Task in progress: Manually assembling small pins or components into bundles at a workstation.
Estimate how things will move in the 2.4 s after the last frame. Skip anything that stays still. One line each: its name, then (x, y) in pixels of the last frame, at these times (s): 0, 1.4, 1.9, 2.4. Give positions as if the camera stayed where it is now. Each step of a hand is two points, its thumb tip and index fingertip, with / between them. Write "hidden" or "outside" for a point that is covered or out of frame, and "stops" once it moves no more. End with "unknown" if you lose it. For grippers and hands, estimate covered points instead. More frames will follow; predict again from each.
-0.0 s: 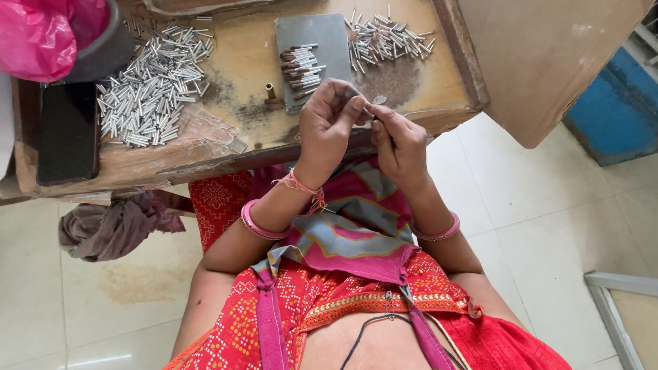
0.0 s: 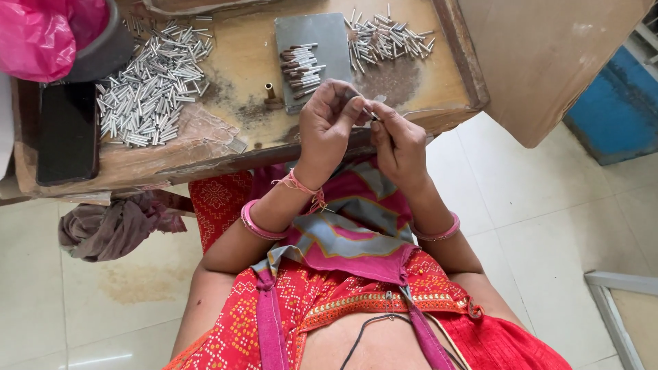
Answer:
small metal pin with brown wrap: (368, 112) (368, 134) hidden hidden
left hand: (359, 99)/(356, 98) (362, 133)/(360, 127) (317, 83)/(314, 73) (344, 124)/(345, 117)
right hand: (378, 119)/(371, 99) (372, 135)/(379, 130) (341, 86)/(342, 78) (369, 133)/(377, 127)

